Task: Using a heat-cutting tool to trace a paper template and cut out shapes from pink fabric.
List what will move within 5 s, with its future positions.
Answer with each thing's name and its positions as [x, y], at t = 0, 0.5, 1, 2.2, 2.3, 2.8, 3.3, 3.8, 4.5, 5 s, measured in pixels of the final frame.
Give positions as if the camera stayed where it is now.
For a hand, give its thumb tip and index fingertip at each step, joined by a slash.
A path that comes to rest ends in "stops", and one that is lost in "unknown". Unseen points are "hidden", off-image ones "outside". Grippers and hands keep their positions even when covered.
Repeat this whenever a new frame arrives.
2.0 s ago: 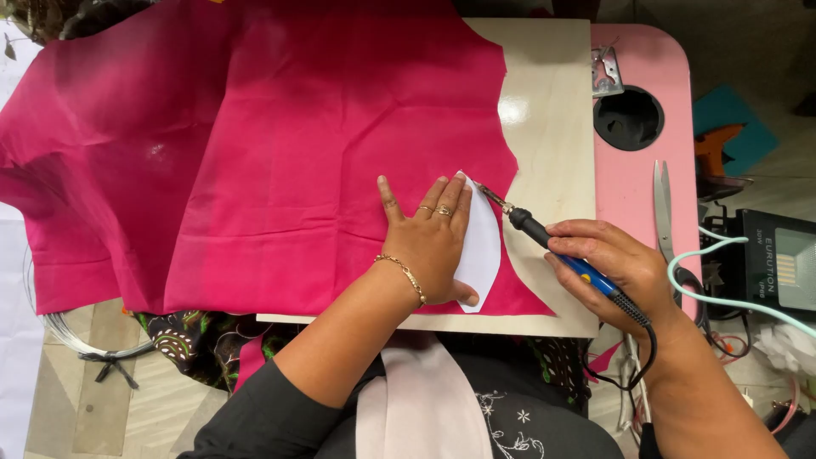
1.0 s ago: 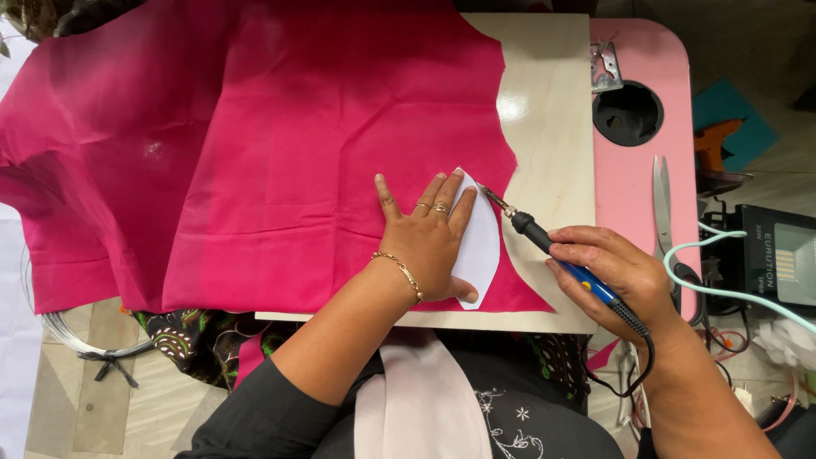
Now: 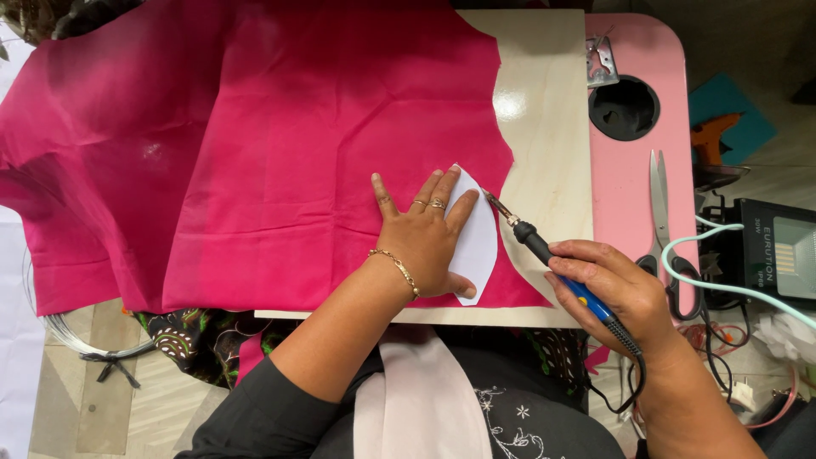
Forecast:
blue and black soldering iron: [557, 265] [558, 269] [557, 275] [556, 287] [557, 288] [556, 293] [555, 298] [555, 302] [554, 312] [555, 318]
left hand: [475, 296]/[473, 190] [474, 295]/[477, 193] [474, 295]/[477, 192] [472, 294]/[482, 200] [474, 294]/[482, 199] [472, 292]/[482, 202] [471, 291]/[484, 207] stops
right hand: [548, 280]/[550, 265] [549, 285]/[552, 271] [549, 290]/[550, 277] [548, 295]/[546, 290] [547, 297]/[547, 290] [545, 299]/[544, 295] [548, 303]/[545, 300] [552, 305]/[548, 303] [550, 317]/[545, 315] [551, 324]/[545, 322]

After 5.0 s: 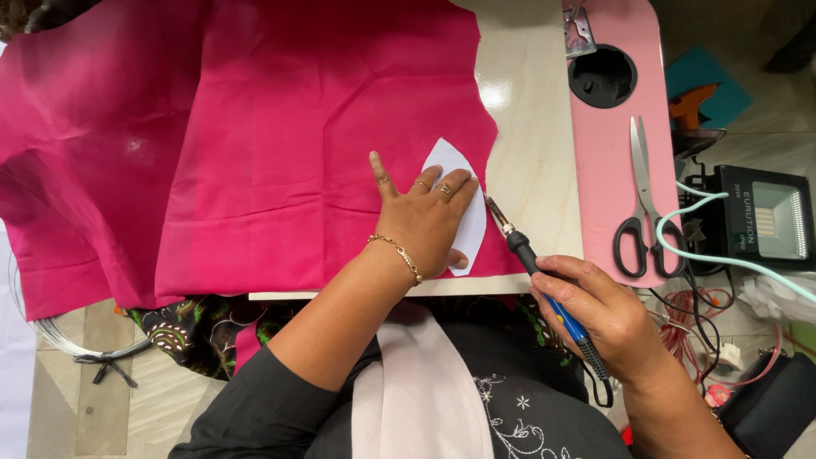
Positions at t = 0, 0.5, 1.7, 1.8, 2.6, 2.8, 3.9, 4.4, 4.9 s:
blue and black soldering iron: [542, 278] [543, 282] [541, 297] [541, 298] [541, 311] [540, 313] [537, 327] [535, 332] [537, 335]
left hand: [462, 263]/[473, 182] [462, 259]/[473, 197] [462, 259]/[475, 199] [462, 259]/[476, 197] [464, 262]/[475, 204] [462, 262]/[474, 216] [462, 261]/[475, 222] stops
right hand: [538, 284]/[533, 282] [537, 295]/[539, 281] [537, 312]/[536, 296] [536, 313]/[536, 298] [536, 322]/[536, 310] [535, 322]/[534, 312] [532, 336]/[532, 328] [531, 343]/[530, 335] [534, 347]/[531, 334]

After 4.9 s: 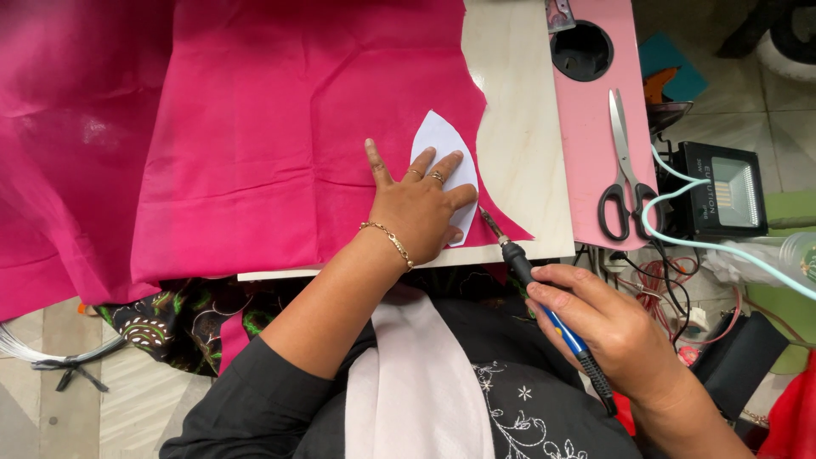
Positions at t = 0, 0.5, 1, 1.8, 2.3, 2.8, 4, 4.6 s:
blue and black soldering iron: [538, 292] [596, 262] [588, 260] [544, 225] [535, 214] [533, 216] [526, 233] [525, 242]
pink fabric sheet: [246, 126] [248, 130] [250, 118] [249, 96] [251, 109] stops
white petal-shaped paper template: [446, 179] [446, 176] [449, 162] [445, 125] stops
left hand: [456, 232]/[466, 200] [456, 236]/[472, 200] [457, 215]/[470, 181] [452, 180]/[467, 150] [452, 179]/[467, 150] [453, 178]/[467, 150] [453, 181]/[468, 150] [455, 186]/[467, 151]
right hand: [536, 304]/[532, 291] [572, 273]/[600, 264] [562, 260]/[589, 259] [525, 212]/[540, 223] [518, 199]/[533, 211] [513, 204]/[529, 213] [509, 222]/[523, 232] [506, 231]/[523, 240]

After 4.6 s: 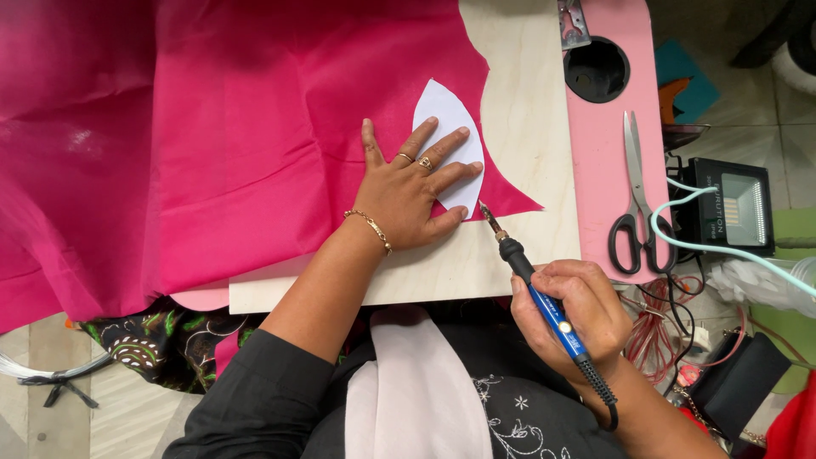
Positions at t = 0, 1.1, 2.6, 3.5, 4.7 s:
blue and black soldering iron: [535, 287] [541, 284] [530, 296] [528, 308] [568, 270]
right hand: [515, 274]/[533, 285] [525, 271]/[544, 283] [511, 282]/[535, 295] [510, 296]/[532, 306] [547, 264]/[551, 270]

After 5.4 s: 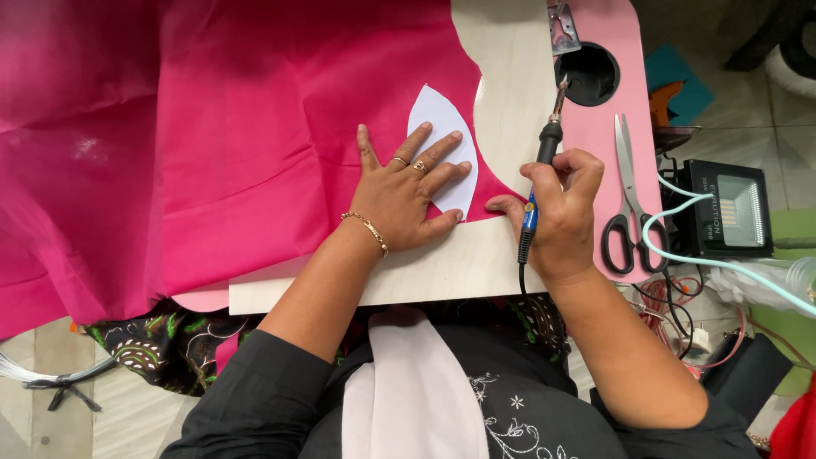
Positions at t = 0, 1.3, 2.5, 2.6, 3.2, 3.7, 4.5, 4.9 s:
blue and black soldering iron: [542, 172] [508, 291] [497, 277] [497, 278] [499, 282] [501, 287] [521, 295] [530, 180]
pink fabric sheet: [243, 133] [238, 140] [237, 145] [237, 145] [237, 145] [237, 145] [237, 145] [235, 153]
white petal-shaped paper template: [444, 152] [412, 145] [410, 146] [410, 145] [411, 146] [411, 147] [410, 147] [414, 174]
left hand: [456, 216]/[460, 176] [447, 195]/[437, 152] [444, 196]/[437, 152] [444, 196]/[436, 152] [445, 195]/[436, 153] [444, 196]/[436, 153] [449, 194]/[435, 147] [450, 226]/[441, 176]
right hand: [494, 189]/[530, 173] [502, 285]/[501, 286] [488, 272]/[489, 274] [489, 273]/[488, 274] [489, 277]/[490, 279] [489, 282]/[489, 282] [511, 298]/[519, 289] [479, 199]/[515, 174]

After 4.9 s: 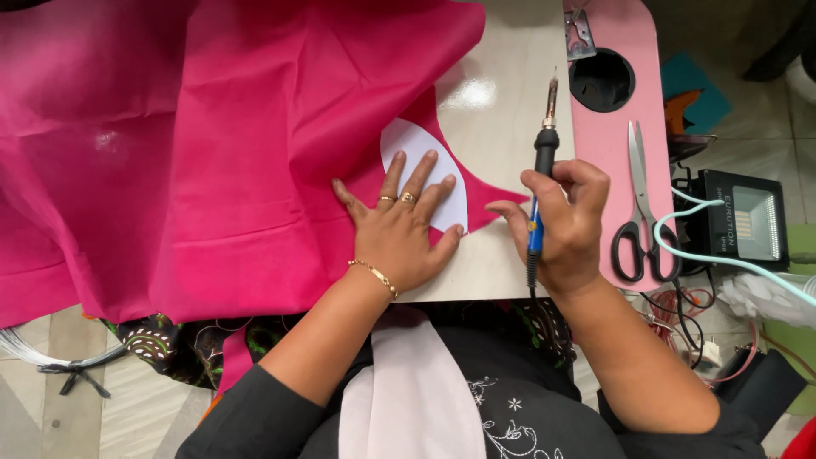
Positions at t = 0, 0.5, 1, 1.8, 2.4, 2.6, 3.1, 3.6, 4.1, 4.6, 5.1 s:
blue and black soldering iron: [542, 182] [532, 187] [516, 283] [511, 293] [510, 291] [508, 291] [506, 286] [508, 275] [508, 281] [508, 288] [509, 295]
right hand: [490, 201]/[527, 176] [480, 208]/[520, 176] [509, 289]/[509, 277] [503, 296]/[498, 285] [503, 294]/[497, 285] [501, 295]/[495, 286] [501, 286]/[494, 280] [504, 274]/[495, 270] [506, 281]/[496, 277] [503, 290]/[494, 283] [504, 294]/[495, 290]

